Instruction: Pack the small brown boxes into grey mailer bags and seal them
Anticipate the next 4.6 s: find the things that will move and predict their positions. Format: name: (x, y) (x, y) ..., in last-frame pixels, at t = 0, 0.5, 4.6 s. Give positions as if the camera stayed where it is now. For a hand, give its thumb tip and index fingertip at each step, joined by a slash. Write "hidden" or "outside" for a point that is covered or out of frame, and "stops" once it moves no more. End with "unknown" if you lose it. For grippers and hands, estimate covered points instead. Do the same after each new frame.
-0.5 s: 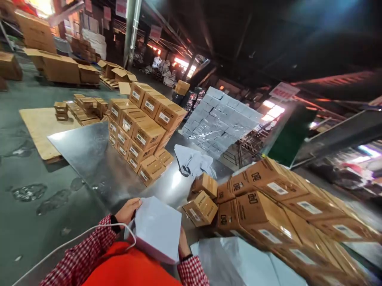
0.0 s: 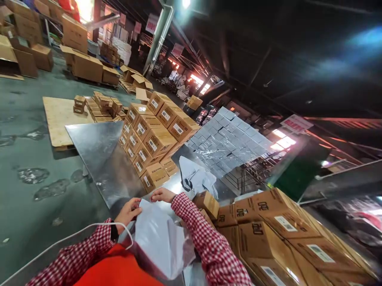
grey mailer bag: (159, 238) (159, 239) outside
left hand: (145, 209)/(143, 203) (142, 209)/(136, 197) unknown
right hand: (151, 198)/(152, 199) (138, 207)/(142, 206) unknown

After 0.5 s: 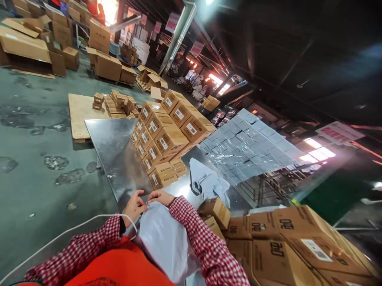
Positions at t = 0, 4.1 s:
grey mailer bag: (164, 238) outside

